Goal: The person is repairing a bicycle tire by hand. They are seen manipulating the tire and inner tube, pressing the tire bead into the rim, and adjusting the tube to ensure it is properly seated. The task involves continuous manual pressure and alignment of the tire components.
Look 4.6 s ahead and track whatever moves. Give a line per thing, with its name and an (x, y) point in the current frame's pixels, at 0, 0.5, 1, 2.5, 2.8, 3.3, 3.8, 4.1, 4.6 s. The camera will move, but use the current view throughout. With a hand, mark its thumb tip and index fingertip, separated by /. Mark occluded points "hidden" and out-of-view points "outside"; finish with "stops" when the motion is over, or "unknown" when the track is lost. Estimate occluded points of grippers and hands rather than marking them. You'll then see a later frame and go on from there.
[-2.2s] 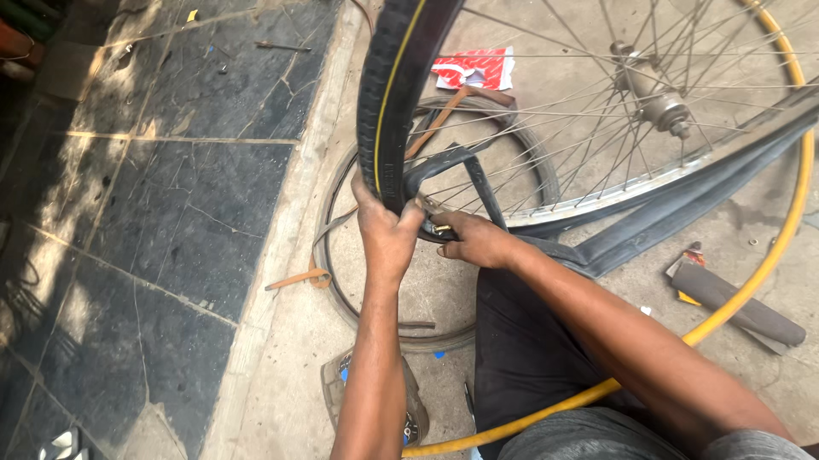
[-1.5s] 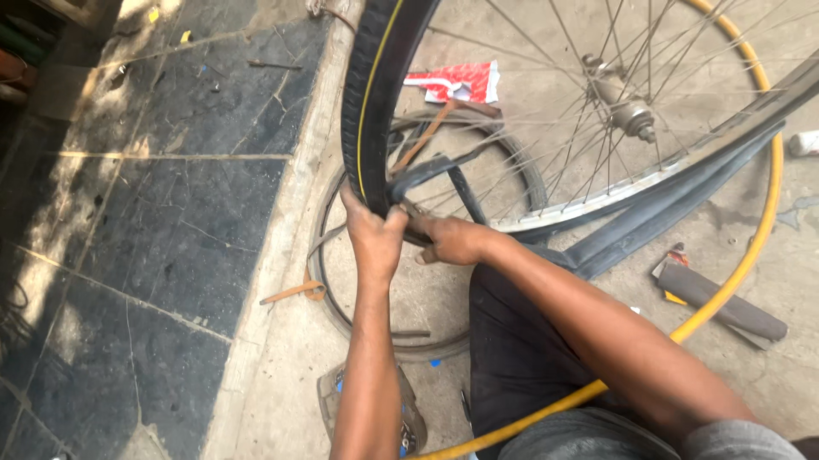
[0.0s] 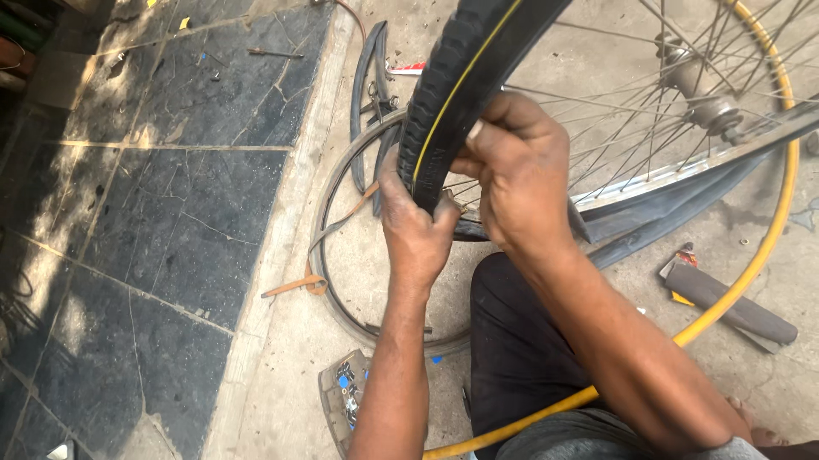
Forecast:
spoked bicycle wheel with yellow-striped tire: (691, 87) (654, 94) (638, 83) (544, 64) (544, 52) (510, 66) (591, 109) (596, 113) (592, 97)
gray rubber inner tube: (646, 215) (621, 229) (615, 225) (620, 229) (628, 219) (605, 226) (613, 242) (621, 240) (635, 237)
left hand: (443, 200)/(396, 149) (418, 176)/(366, 166) (418, 203)/(363, 178) unknown
right hand: (463, 122)/(451, 109) (471, 246)/(478, 216) (473, 240)/(459, 237) (436, 245)/(442, 238) (426, 246)/(444, 221) (434, 250)/(444, 229) (439, 254)/(450, 242) (439, 248)/(451, 237) (443, 241)/(455, 232)

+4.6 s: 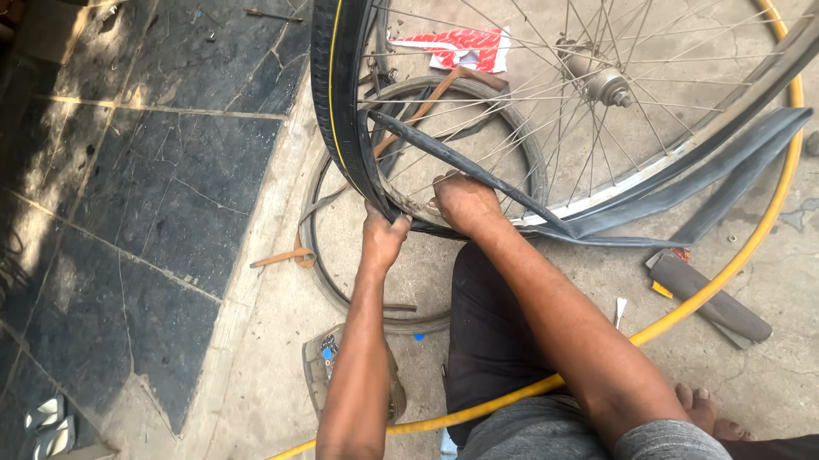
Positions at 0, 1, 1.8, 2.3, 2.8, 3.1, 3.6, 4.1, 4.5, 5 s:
spoked bicycle wheel with yellow-striped tire: (591, 72) (684, 30) outside (691, 5) (619, 77) (622, 82) (616, 83) stops
gray rubber inner tube: (614, 215) (637, 213) (657, 186) (614, 204) (580, 221) (570, 239) (567, 240) (564, 242) (569, 238) (571, 236)
small metal valve nut: (731, 238) hidden hidden hidden (433, 255) (418, 217) (418, 218) (414, 223) (415, 221) hidden
left hand: (403, 220)/(381, 199) (393, 135)/(395, 121) (430, 136)/(429, 119) (414, 142)/(425, 135) (393, 180)/(413, 171) (383, 198)/(412, 178) (389, 192)/(415, 179) (385, 195)/(414, 179) (386, 196)/(413, 180) (377, 194)/(409, 178)
right hand: (432, 204)/(444, 196) (500, 209)/(505, 188) (710, 235)/(727, 239) (776, 211)/(789, 205) (475, 238)/(470, 237) (446, 186)/(439, 180) (446, 191)/(441, 192) (441, 191)/(440, 193) (441, 195)/(443, 201) (469, 190)/(459, 201)

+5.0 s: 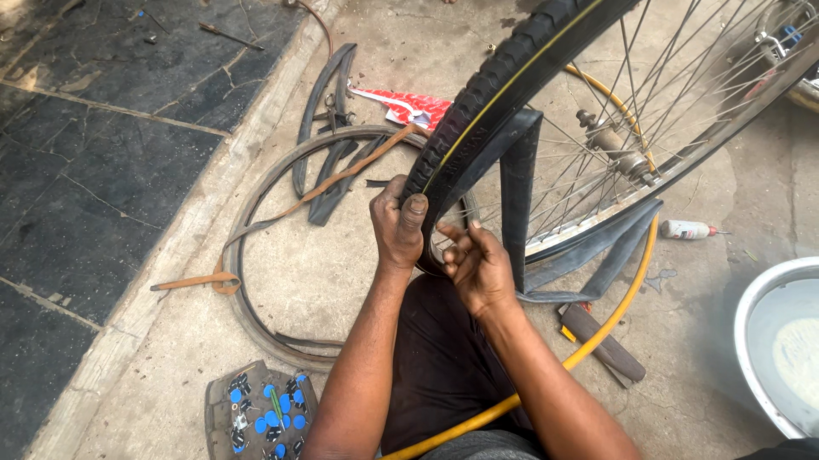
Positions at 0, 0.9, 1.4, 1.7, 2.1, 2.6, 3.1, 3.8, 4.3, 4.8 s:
spoked bicycle wheel with yellow-striped tire: (614, 144) (616, 147) (618, 145) (640, 123) (643, 156) (604, 147) (568, 156) (595, 165) (604, 170) (603, 171)
gray rubber inner tube: (572, 256) (573, 256) (573, 253) (593, 233) (668, 208) (581, 239) (572, 245) (580, 240) (572, 244) (568, 236)
left hand: (417, 201)/(424, 199) (420, 204)/(428, 197) (432, 221)/(423, 194) (448, 217)/(415, 201) (465, 130)/(419, 100) (419, 187)/(382, 161) (383, 218)/(357, 184) (392, 202)/(362, 169) (403, 196)/(360, 170) (404, 211)/(382, 181)
right hand: (472, 218)/(458, 227) (486, 226)/(463, 230) (494, 226)/(475, 231) (575, 217)/(564, 219) (681, 226)/(694, 210) (439, 228)/(445, 222) (425, 251)/(424, 243) (408, 256)/(398, 235) (461, 259)/(460, 241) (465, 256)/(453, 246)

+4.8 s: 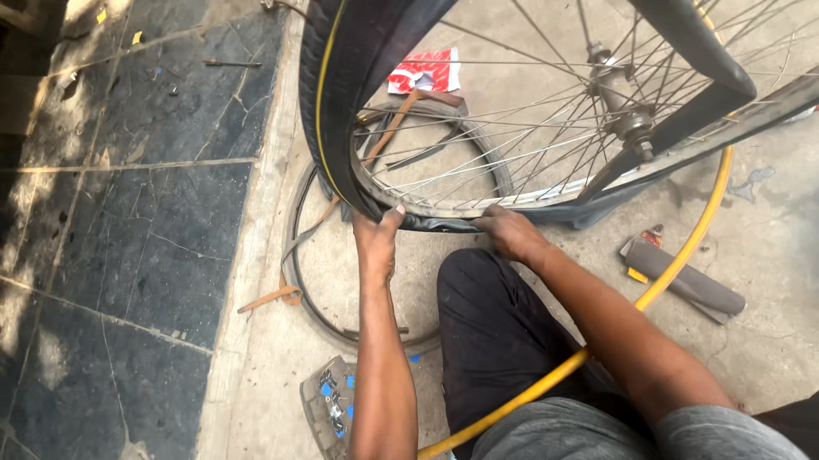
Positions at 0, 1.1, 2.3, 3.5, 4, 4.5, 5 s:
spoked bicycle wheel with yellow-striped tire: (621, 102) (612, 88) (605, 80) (549, 123) (618, 97) (666, 83) (646, 68)
gray rubber inner tube: (601, 185) (594, 173) (607, 155) (726, 155) (713, 185) (668, 194) (672, 186)
left hand: (403, 214)/(375, 188) (407, 206)/(377, 183) (409, 203)/(384, 188) (352, 158)/(305, 130) (434, 114)/(374, 90) (422, 151)/(390, 133) (419, 161)/(386, 139)
right hand: (490, 235)/(476, 228) (487, 241)/(473, 231) (433, 252)/(405, 221) outside (634, 232)/(628, 218) (478, 209)/(479, 198) (473, 211)/(457, 188)

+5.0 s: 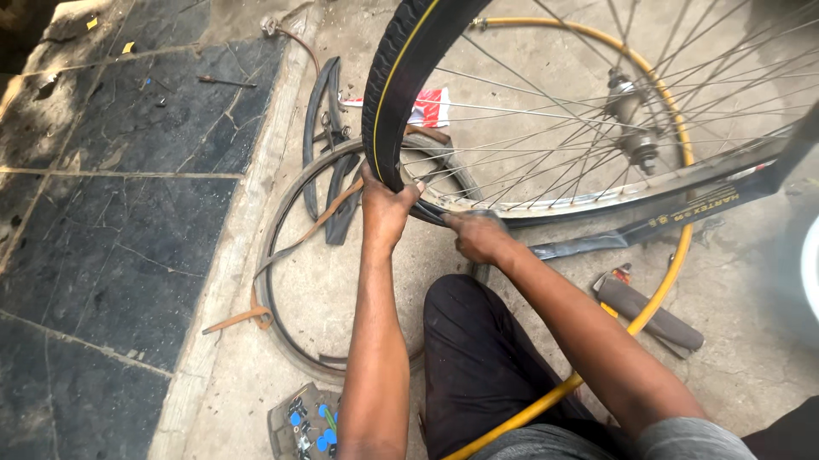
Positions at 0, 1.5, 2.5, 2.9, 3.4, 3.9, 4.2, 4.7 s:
spoked bicycle wheel with yellow-striped tire: (631, 119) (589, 133) (550, 102) (555, 104) (585, 123) (593, 113) (588, 111) (587, 98)
gray rubber inner tube: (646, 227) (704, 224) (609, 204) (597, 206) (614, 227) (630, 206) (628, 206) (628, 191)
left hand: (417, 183)/(384, 159) (419, 148)/(353, 99) (390, 235)/(347, 211) (395, 236)/(353, 216) (401, 222)/(364, 201) (402, 219)/(360, 194) (407, 216)/(366, 195) (401, 222)/(359, 193)
right hand: (461, 236)/(445, 212) (507, 87)/(448, 10) (454, 256)/(446, 250) (451, 280)/(438, 268) (422, 273)/(399, 248) (482, 252)/(477, 250) (490, 256)/(473, 243) (510, 243)/(508, 237)

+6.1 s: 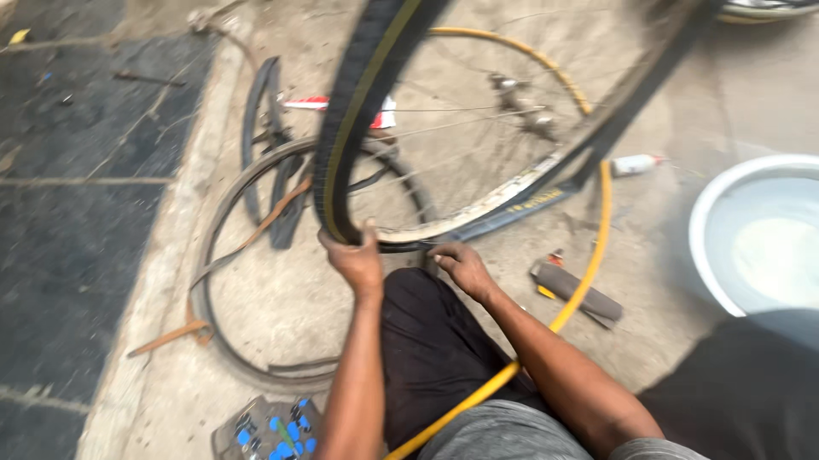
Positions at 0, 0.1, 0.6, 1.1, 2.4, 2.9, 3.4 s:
spoked bicycle wheel with yellow-striped tire: (520, 105) (507, 103) (565, 93) (536, 91) (502, 85) (517, 104) (554, 80)
gray rubber inner tube: (550, 194) (566, 191) (582, 189) (571, 181) (575, 155) (577, 198) (594, 165)
left hand: (366, 219)/(332, 214) (343, 203)/(308, 201) (425, 102)/(368, 34) (378, 202)/(330, 184) (365, 220)/(332, 212) (384, 133)/(330, 86) (406, 152)/(334, 105)
right hand: (441, 261)/(434, 252) (463, 258)/(459, 248) (436, 265)/(443, 233) (419, 232)/(420, 228) (412, 268)/(382, 249) (385, 241)/(365, 201) (424, 255)/(427, 227)

